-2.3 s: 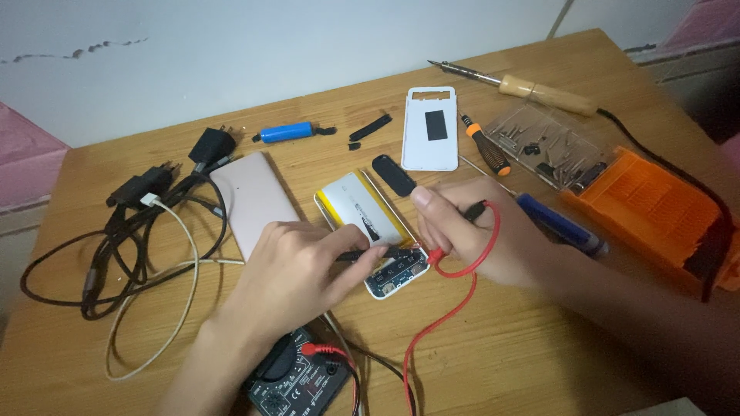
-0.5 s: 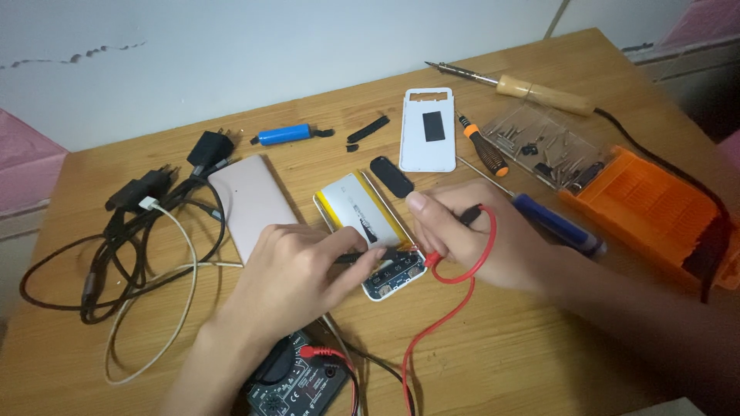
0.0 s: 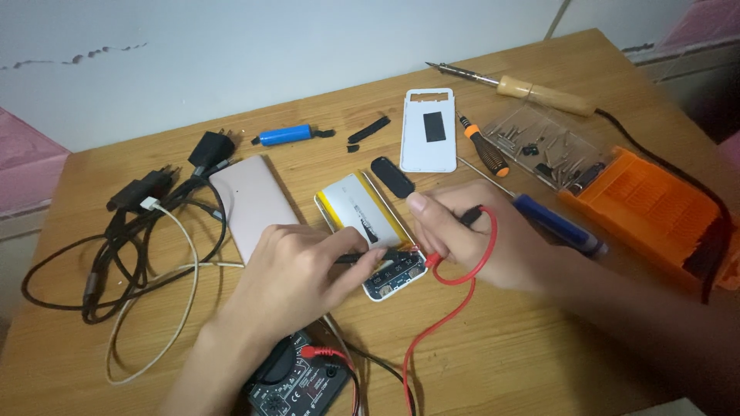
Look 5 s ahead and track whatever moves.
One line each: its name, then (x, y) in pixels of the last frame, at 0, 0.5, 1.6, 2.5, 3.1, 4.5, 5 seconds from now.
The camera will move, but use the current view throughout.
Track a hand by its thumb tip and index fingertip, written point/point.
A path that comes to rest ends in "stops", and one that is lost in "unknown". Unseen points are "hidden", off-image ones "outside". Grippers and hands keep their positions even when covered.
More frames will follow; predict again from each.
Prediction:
right hand: (419, 200)/(449, 257) (418, 203)/(439, 255) (428, 185)/(450, 248) (433, 179)/(455, 241) (427, 185)/(450, 249) stops

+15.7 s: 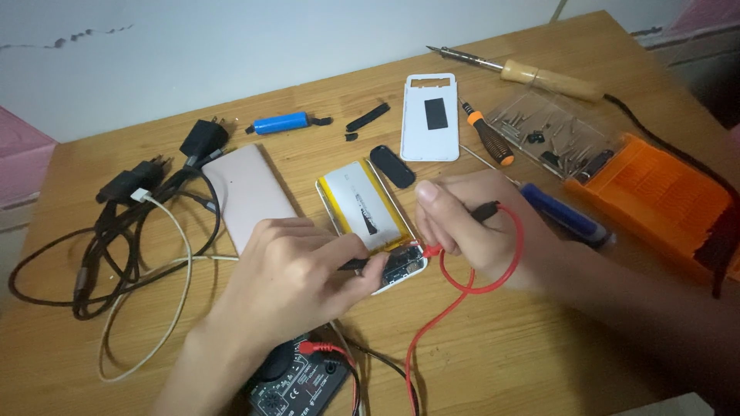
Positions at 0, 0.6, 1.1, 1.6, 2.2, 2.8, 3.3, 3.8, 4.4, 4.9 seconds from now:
red multimeter probe: (449, 239) (448, 239) (447, 242) (447, 241) (457, 221) (448, 235) (443, 243) (443, 240) (444, 234) (437, 240)
black multimeter probe: (353, 265) (353, 264) (352, 264) (350, 265) (350, 265) (348, 267) (336, 273) (326, 262) (326, 253) (330, 259)
left hand: (375, 255)/(357, 271) (377, 254)/(357, 268) (374, 252)/(359, 268) (375, 257)/(361, 267) (371, 255)/(356, 268) (369, 256)/(357, 271) (348, 242)/(331, 277) (338, 235)/(329, 264) (343, 225)/(332, 257) (349, 230)/(338, 258)
right hand: (426, 189)/(452, 247) (429, 189)/(455, 251) (426, 195)/(455, 251) (426, 195)/(448, 247) (438, 165)/(460, 229) (429, 179)/(453, 242) (429, 194)/(432, 250) (425, 189)/(439, 253) (434, 187)/(436, 242) (423, 191)/(430, 251)

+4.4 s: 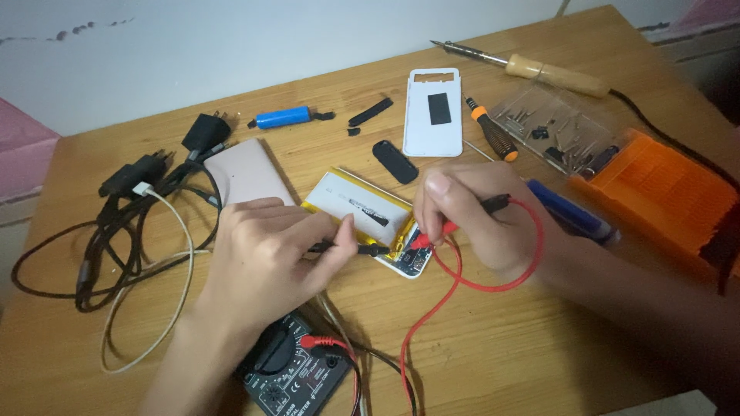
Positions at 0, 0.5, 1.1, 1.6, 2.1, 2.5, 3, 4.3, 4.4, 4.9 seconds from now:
red multimeter probe: (447, 228) (440, 234) (465, 193) (437, 202) (460, 216) (454, 226) (454, 227) (452, 234) stops
black multimeter probe: (327, 247) (332, 253) (340, 259) (345, 261) (356, 262) stops
opened power bank with silver battery and circuit board: (369, 221) (366, 221) (384, 235) stops
left hand: (345, 219)/(333, 252) (351, 224)/(339, 252) (356, 226)/(342, 262) (364, 230)/(346, 263) (378, 236)/(359, 261) (377, 236)/(363, 259) (379, 235)/(365, 258) stops
right hand: (437, 180)/(439, 236) (426, 184)/(433, 245) (464, 135)/(458, 206) (425, 175)/(428, 213) (443, 153)/(455, 229) (433, 161)/(454, 239) (434, 162)/(453, 241) (431, 173)/(453, 248) stops

